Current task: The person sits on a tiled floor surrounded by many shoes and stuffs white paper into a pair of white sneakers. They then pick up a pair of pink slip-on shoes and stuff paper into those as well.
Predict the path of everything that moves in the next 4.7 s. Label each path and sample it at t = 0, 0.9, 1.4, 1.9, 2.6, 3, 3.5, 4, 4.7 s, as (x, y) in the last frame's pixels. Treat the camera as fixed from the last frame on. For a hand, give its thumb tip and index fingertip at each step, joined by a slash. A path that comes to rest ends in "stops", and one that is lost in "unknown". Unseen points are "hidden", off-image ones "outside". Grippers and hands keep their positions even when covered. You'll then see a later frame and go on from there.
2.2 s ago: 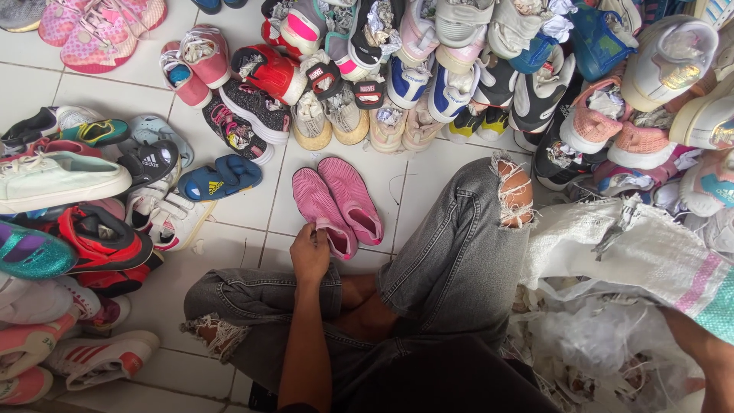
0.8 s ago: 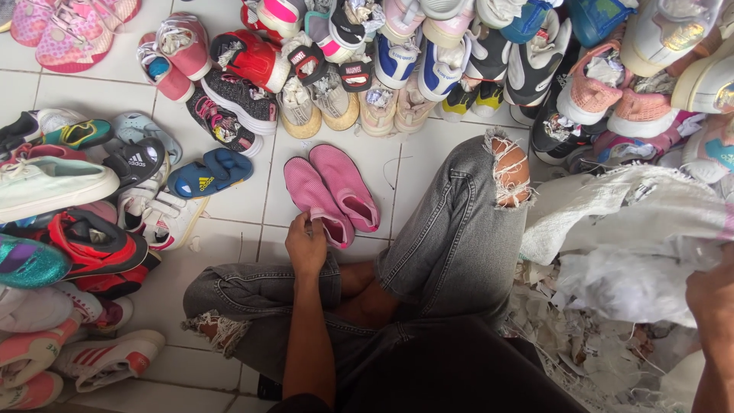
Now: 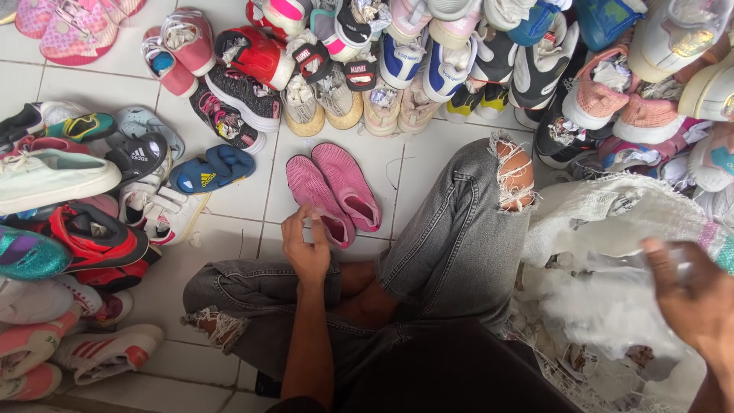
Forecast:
crumpled clear plastic wad: hidden (375, 220) (373, 227) (365, 224) (371, 226) (369, 226) (373, 226) (438, 243) (371, 214)
handful of white paper scraps: hidden hidden hidden hidden hidden hidden (576, 204) (416, 188) (365, 197)
large translucent plastic bag: (608, 296) (624, 303) (672, 318) (651, 323) stops
left hand: (316, 217)/(313, 207) (374, 215)/(368, 209) (372, 217)/(369, 208) (365, 217)/(363, 209) (369, 216)/(366, 209) (367, 216)/(364, 209) (370, 219)/(368, 209) (427, 234)/(415, 229) (359, 213)/(351, 195)
right hand: (655, 246)/(657, 250) (527, 277)/(516, 281) (637, 325)/(643, 324) (514, 295)/(546, 263) (565, 270)/(603, 266) (574, 271)/(581, 257) (566, 200)/(582, 192) (417, 193)/(411, 181) (367, 217)/(372, 193)

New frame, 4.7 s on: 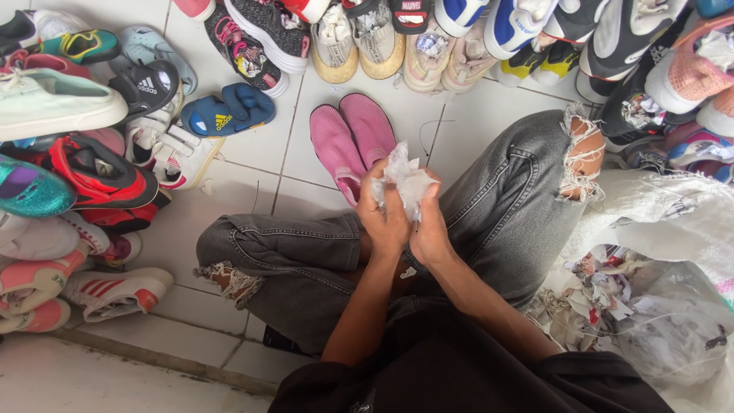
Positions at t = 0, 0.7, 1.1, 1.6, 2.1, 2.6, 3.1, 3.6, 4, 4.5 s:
crumpled clear plastic wad: (404, 184) (457, 139) (401, 155) (404, 157) (410, 165) (413, 171) (404, 167) (411, 171) (409, 179) (404, 173)
handful of white paper scraps: (400, 164) (486, 134) (419, 155) (422, 154) (433, 148) (433, 149) hidden hidden hidden hidden
small white paper scrap: (408, 273) (460, 261) (508, 250) (550, 175) hidden hidden hidden hidden hidden hidden
left hand: (392, 181)/(385, 160) (414, 274)/(398, 257) (507, 252)/(501, 251) (520, 176)/(531, 177) (386, 171)/(382, 165) (395, 173)/(399, 164) (381, 168)/(388, 152) (382, 161)/(397, 151) (403, 172)/(405, 160) (384, 179)/(375, 164)
right hand: (399, 186)/(408, 160) (450, 136)/(460, 119) (402, 160)/(407, 132) (450, 160)/(441, 139) (399, 157)/(417, 147) (407, 150)/(405, 156) (437, 137)/(407, 140) (430, 140)/(407, 140) (422, 144)/(399, 144) (416, 149)/(404, 146)

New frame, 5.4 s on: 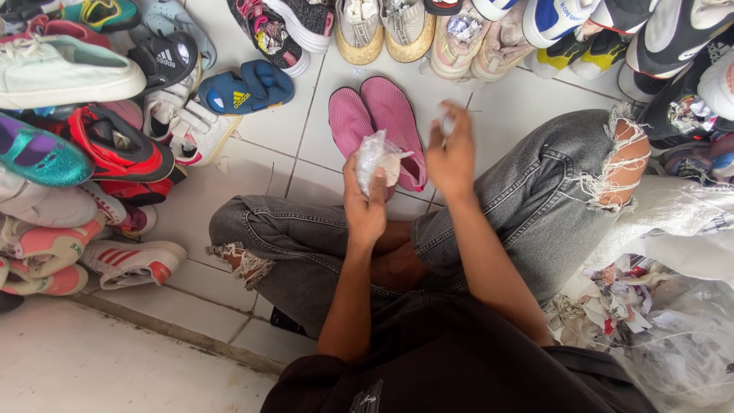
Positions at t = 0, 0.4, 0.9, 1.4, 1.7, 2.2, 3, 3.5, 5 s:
crumpled clear plastic wad: (376, 163) (353, 168) (353, 168) (371, 166) (361, 165) (383, 177) (358, 188) (362, 186) (369, 173)
handful of white paper scraps: (390, 168) (366, 173) (366, 173) (384, 170) (374, 164) hidden hidden hidden hidden
left hand: (381, 170)/(361, 150) (354, 174)/(341, 155) (353, 171)/(342, 153) (373, 174)/(351, 151) (370, 172)/(342, 152) (389, 188)/(363, 161) (367, 192)/(358, 180) (371, 181)/(354, 169) (362, 179)/(359, 166)
right hand: (434, 123)/(437, 107) (449, 124)/(462, 89) (433, 118)/(429, 109) (389, 173)/(391, 159) (388, 175)/(383, 165) (380, 188)/(375, 177) (372, 189)/(360, 162) (369, 220)/(362, 160) (396, 164)/(365, 158)

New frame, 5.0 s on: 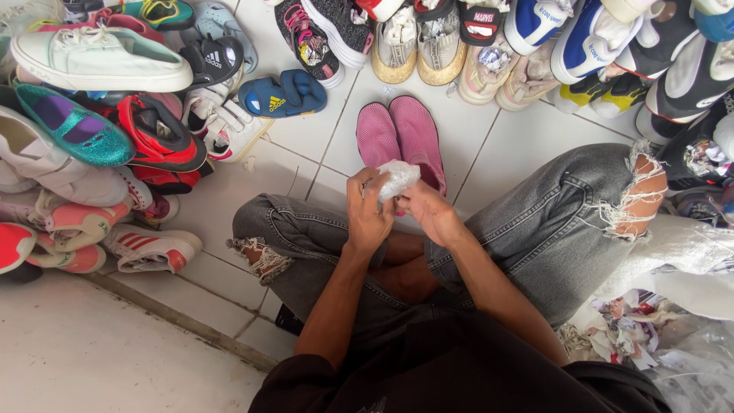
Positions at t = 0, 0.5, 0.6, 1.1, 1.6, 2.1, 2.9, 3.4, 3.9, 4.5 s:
pink slip-on shoe: (417, 139) (417, 139) (417, 139) (417, 139) (417, 139) (417, 139) (417, 139) (397, 149) (386, 151) (394, 152)
pink slip-on shoe: (376, 138) (376, 138) (376, 138) (376, 138) (376, 138) (376, 138) (376, 138) (359, 165) (349, 174) (349, 174)
crumpled clear plastic wad: (397, 180) (418, 183) (417, 183) (394, 178) (411, 176) (398, 191) (450, 161) (429, 168) (421, 179) (418, 200)
left hand: (389, 186)/(389, 172) (421, 207)/(419, 184) (421, 205)/(417, 184) (399, 194)/(375, 167) (403, 193)/(385, 160) (407, 197)/(404, 174) (422, 176)/(413, 151) (408, 173)/(402, 174) (403, 165)/(395, 173) (405, 171)/(398, 180)
right hand: (424, 174)/(393, 166) (435, 166)/(430, 177) (430, 166)/(427, 179) (397, 197)/(396, 168) (414, 184)/(411, 167) (405, 194)/(395, 182) (465, 168)/(461, 163) (444, 170)/(440, 176) (429, 186)/(436, 181) (427, 204)/(420, 195)

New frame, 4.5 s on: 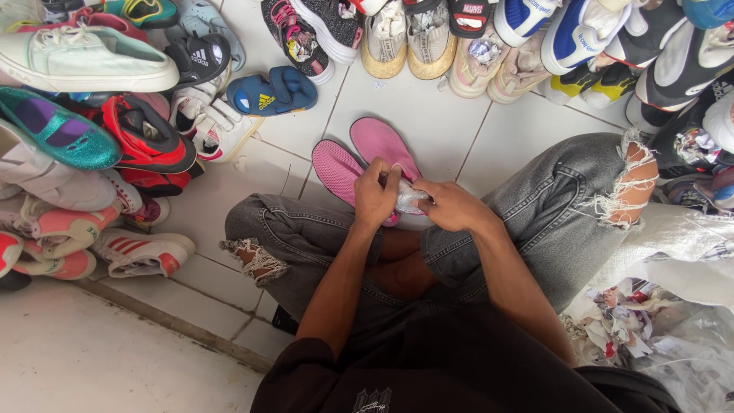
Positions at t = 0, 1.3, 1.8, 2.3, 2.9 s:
pink slip-on shoe: (385, 151) (381, 156) (391, 162) (396, 149) (397, 138)
crumpled clear plastic wad: (411, 198) (410, 179) (417, 187) (424, 172) (414, 167)
left hand: (397, 171)/(391, 180) (406, 179)/(401, 181) (404, 174)/(403, 179) (426, 188)/(411, 165) (420, 182)/(406, 156)
right hand: (420, 202)/(412, 194) (411, 180)/(427, 164) (422, 187)/(429, 175) (429, 206)/(459, 164) (420, 201)/(437, 175)

